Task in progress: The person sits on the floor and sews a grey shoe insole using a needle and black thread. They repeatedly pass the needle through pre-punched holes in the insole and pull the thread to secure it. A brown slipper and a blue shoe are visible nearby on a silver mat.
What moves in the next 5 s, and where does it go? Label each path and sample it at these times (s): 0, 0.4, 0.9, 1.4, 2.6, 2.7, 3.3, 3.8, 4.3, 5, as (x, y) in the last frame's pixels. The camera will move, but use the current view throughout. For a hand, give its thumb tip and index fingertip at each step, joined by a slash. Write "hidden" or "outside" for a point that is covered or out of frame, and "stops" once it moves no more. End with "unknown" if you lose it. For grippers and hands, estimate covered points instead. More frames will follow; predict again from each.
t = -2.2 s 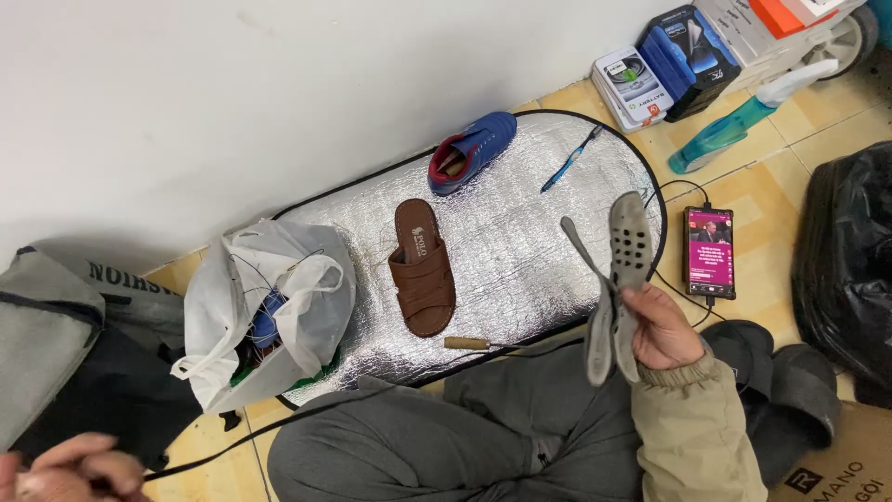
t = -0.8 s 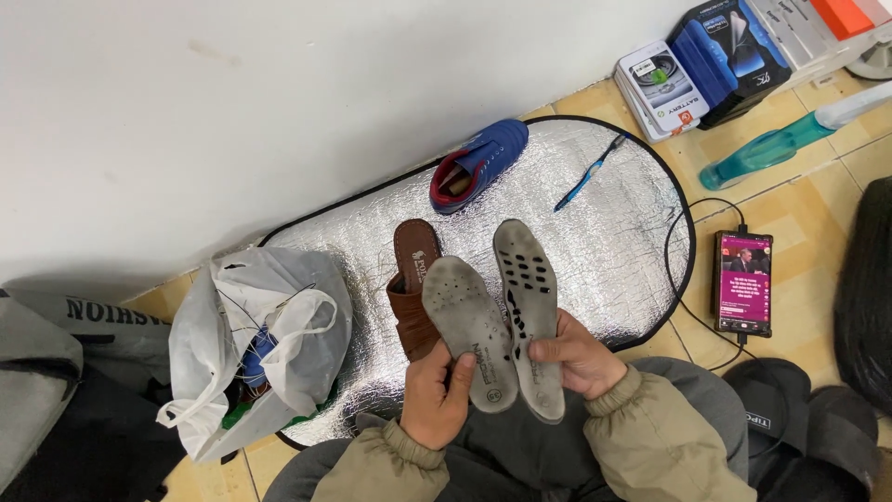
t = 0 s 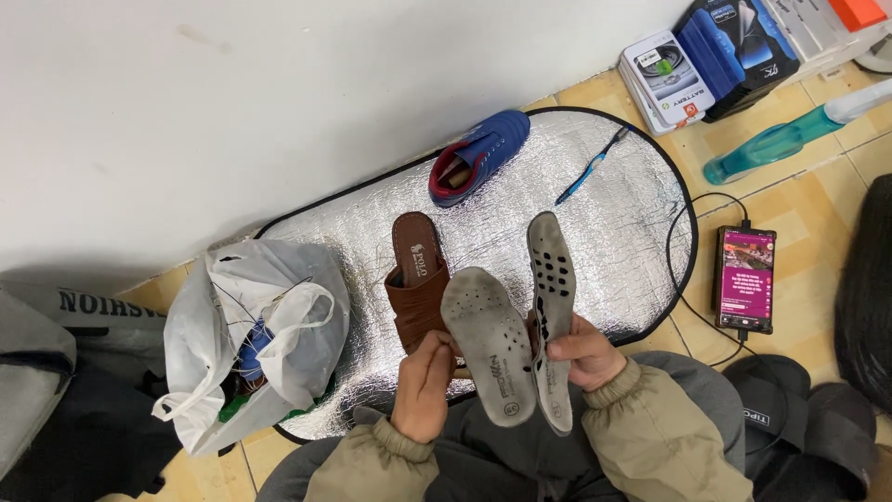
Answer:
grey insole with small holes: (489, 343) (489, 333) (467, 336) (470, 334) (474, 344) (472, 347) (471, 363) (463, 358) (461, 345) (452, 351)
grey insole with large dark holes: (552, 319) (547, 314) (537, 306) (526, 372) (530, 395) (531, 396) (541, 394) (519, 387) (518, 371) (480, 311)
thick black thread: (535, 342) (530, 333) (516, 320) hidden hidden hidden hidden hidden hidden (489, 354)
left hand: (444, 351)/(462, 354) (485, 364)/(491, 355) (476, 358)/(480, 357) (484, 352)/(487, 355) (488, 375)/(485, 353) (485, 375)/(486, 357) (477, 390)/(476, 383) (482, 371)/(478, 353) (447, 356)/(474, 379) (476, 362)/(482, 372)
right hand: (553, 354)/(533, 325) (544, 349)/(526, 320) (526, 342)/(502, 308) (502, 333)/(491, 336) (505, 360)/(493, 344) (503, 360)/(498, 351) (502, 366)/(492, 357) (496, 359)/(489, 351) (498, 354)/(495, 348) (491, 366)/(490, 357)

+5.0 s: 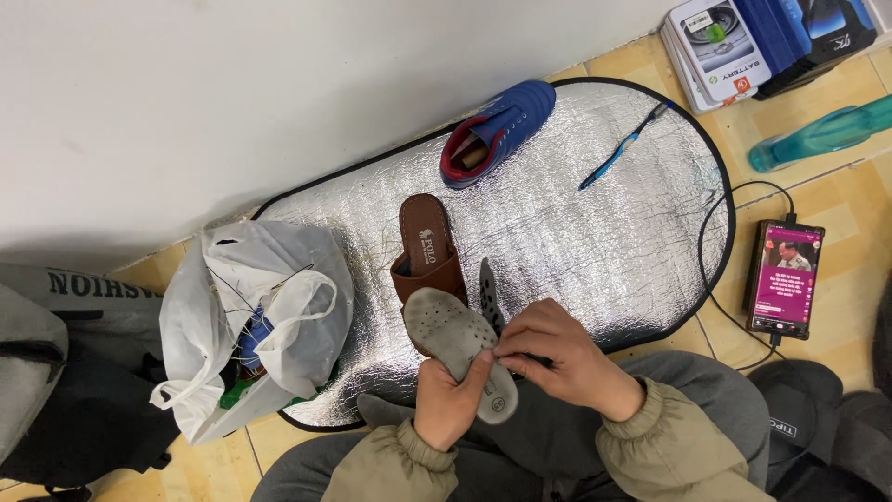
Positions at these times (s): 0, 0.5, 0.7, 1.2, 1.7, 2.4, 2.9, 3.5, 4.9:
grey insole with small holes: (460, 344) (459, 342) (456, 339) (451, 341) (455, 342) (449, 345) (448, 344) (446, 337) (416, 442)
grey insole with large dark holes: (492, 304) (492, 299) (491, 299) (486, 305) (485, 303) (490, 307) (490, 300) (502, 315) (517, 461)
thick black thread: (499, 354) (516, 364) (530, 362) (547, 364) (542, 367) (508, 348) (514, 331) (524, 326) (507, 436)
left hand: (485, 358)/(490, 368) (490, 363)/(494, 370) (489, 362)/(492, 361) (484, 360)/(489, 358) (488, 367)/(493, 366) (492, 369)/(494, 361) (492, 368)/(495, 360) (489, 362)/(492, 357) (463, 475)/(470, 465)
right hand: (500, 367)/(500, 357) (517, 369)/(503, 364) (513, 376)/(512, 356) (512, 388)/(513, 355) (506, 369)/(502, 361) (504, 374)/(510, 351) (513, 359)/(518, 352) (513, 355)/(524, 355) (526, 486)/(532, 448)

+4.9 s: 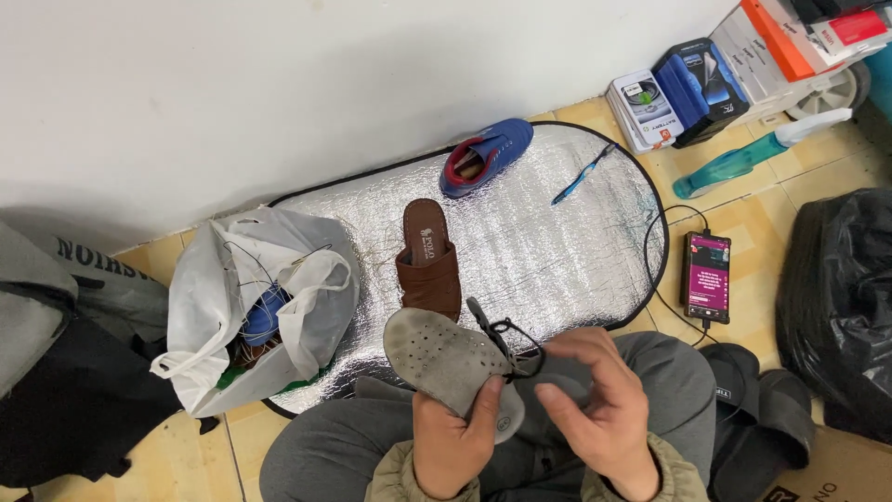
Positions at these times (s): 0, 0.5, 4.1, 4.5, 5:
grey insole with small holes: (449, 365) (454, 353) (442, 326) (439, 335) (439, 341)
grey insole with large dark holes: (537, 367) (522, 361) (525, 360) (538, 355) (540, 346)
thick black thread: (527, 349) (521, 354) (580, 386) (514, 346) (512, 338)
left hand: (492, 387)/(497, 380) (500, 386)/(504, 374) (472, 358)/(469, 353) (479, 374)/(476, 371) (483, 380)/(485, 366)
right hand: (543, 392)/(548, 353) (517, 381)/(526, 373) (697, 429)/(684, 420) (503, 399)/(506, 367) (507, 381)/(519, 355)

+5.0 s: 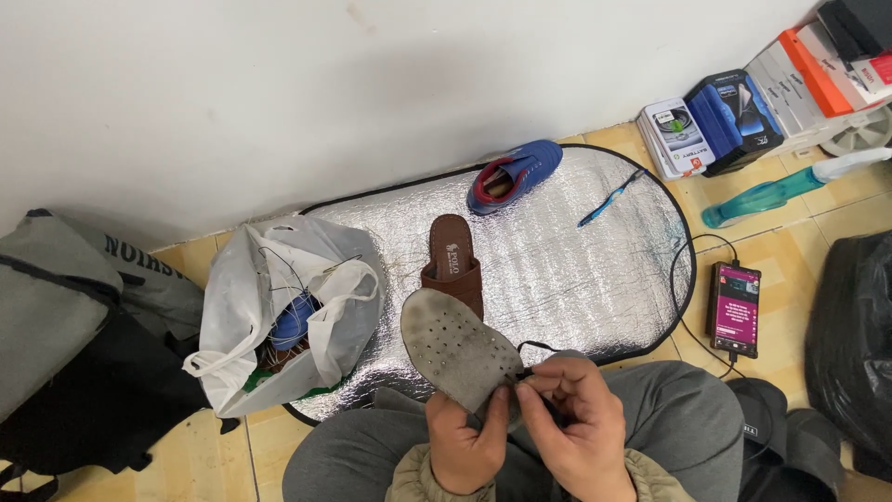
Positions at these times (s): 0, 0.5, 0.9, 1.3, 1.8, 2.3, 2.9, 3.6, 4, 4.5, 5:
grey insole with small holes: (460, 353) (462, 337) (482, 356) (491, 372) (501, 376) (507, 378) (509, 383) (506, 386) stops
grey insole with large dark holes: (560, 363) (564, 361) (567, 405) (568, 422) (575, 450) (573, 457) (578, 465) (583, 454) (582, 461) (579, 474) (571, 486)
thick black thread: (531, 354) (519, 383) (557, 404) (557, 418) (556, 445) (555, 451) (555, 462) (541, 450) (537, 455) (523, 451) (532, 439)
left hand: (502, 394)/(506, 380) (497, 388)/(502, 370) (505, 391)/(520, 388) (505, 393)/(506, 405) (516, 402)/(527, 395) (521, 401)/(535, 397) (518, 412)/(537, 399) (517, 405)/(536, 401) (521, 403)/(539, 399) (521, 413)/(540, 411) (520, 419)/(541, 417)
right hand: (524, 397)/(538, 371) (509, 396)/(513, 365) (558, 343)/(540, 339) (529, 382)/(516, 386) (533, 340)/(531, 344) (530, 379)/(508, 370) (537, 355)/(520, 338) (526, 399)/(521, 398) (527, 381)/(507, 346) (527, 383)/(509, 368) (540, 350)/(525, 346)

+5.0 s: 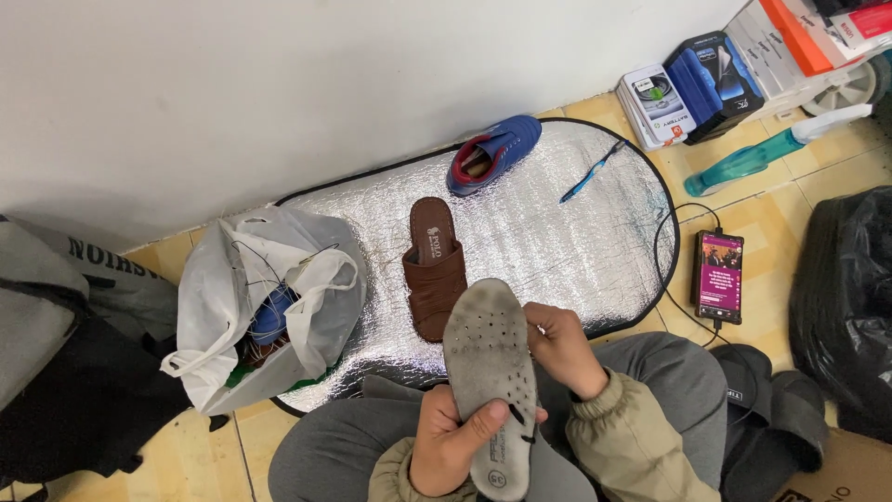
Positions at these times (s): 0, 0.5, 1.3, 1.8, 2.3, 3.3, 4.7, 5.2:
grey insole with small holes: (491, 379) (474, 384) (472, 372) (475, 355) (499, 368) (489, 369) (484, 377) (487, 367)
grey insole with large dark holes: (555, 471) (539, 470) (540, 429) (565, 436) (571, 453) (564, 472) (539, 478) (549, 469)
thick black thread: (521, 421) (545, 319) (631, 325) (599, 330) (525, 392) (527, 418) (529, 392) (585, 347)
left hand: (502, 407)/(525, 403) (485, 407)/(509, 401) (513, 408)/(503, 391) (507, 384)/(504, 382) (504, 394)/(504, 371) (480, 390)/(497, 375) (470, 411)/(495, 391) (482, 393)/(512, 366)
right hand: (527, 332)/(512, 329) (572, 293)/(563, 285) (745, 274)/(748, 258) (554, 407)/(535, 389) (532, 413)/(555, 418) (562, 406)/(542, 386) (541, 388)/(520, 368) (667, 306)/(634, 298)

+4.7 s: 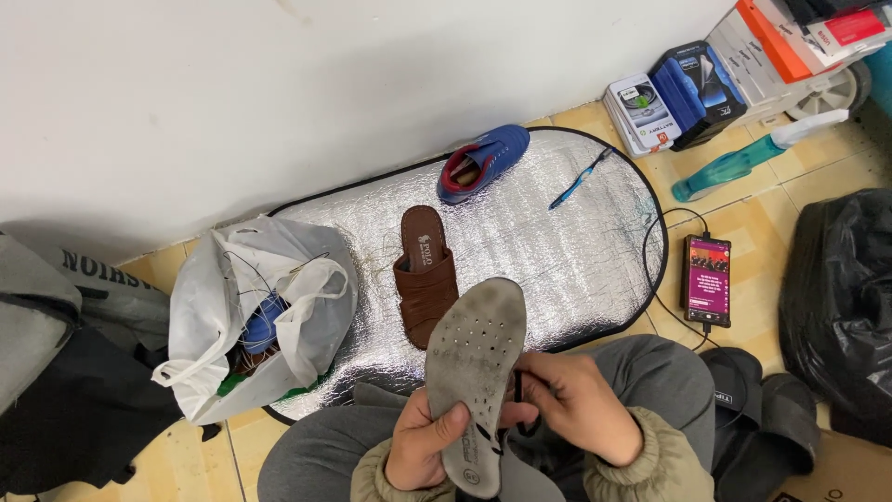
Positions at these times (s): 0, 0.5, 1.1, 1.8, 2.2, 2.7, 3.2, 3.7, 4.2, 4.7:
grey insole with small holes: (472, 379) (474, 370) (458, 358) (463, 363) (464, 363) (465, 360) (467, 351) (460, 344) (450, 334) (430, 332)
grey insole with large dark holes: (527, 478) (535, 469) (524, 432) (532, 434) (532, 428) (530, 425) (527, 423) (530, 409) (508, 384) (495, 372)
thick black thread: (517, 393) (571, 347) (569, 346) (492, 390) (493, 390) (493, 387) (496, 380) (606, 399) hidden hidden
left hand: (459, 413)/(484, 393) (469, 396)/(499, 368) (462, 371)/(478, 359) (473, 380)/(477, 367) (477, 380)/(478, 369) (479, 379)/(479, 369) (484, 378)/(485, 371) (479, 368)/(480, 365) (466, 352)/(466, 349) (451, 347)/(447, 347)
right hand: (529, 389)/(508, 369) (649, 306)/(618, 299) (689, 324)/(686, 306) (508, 372)/(506, 375) (504, 380)/(505, 381) (506, 373)/(503, 340) (502, 379)/(499, 380) (758, 445)/(769, 456) unknown

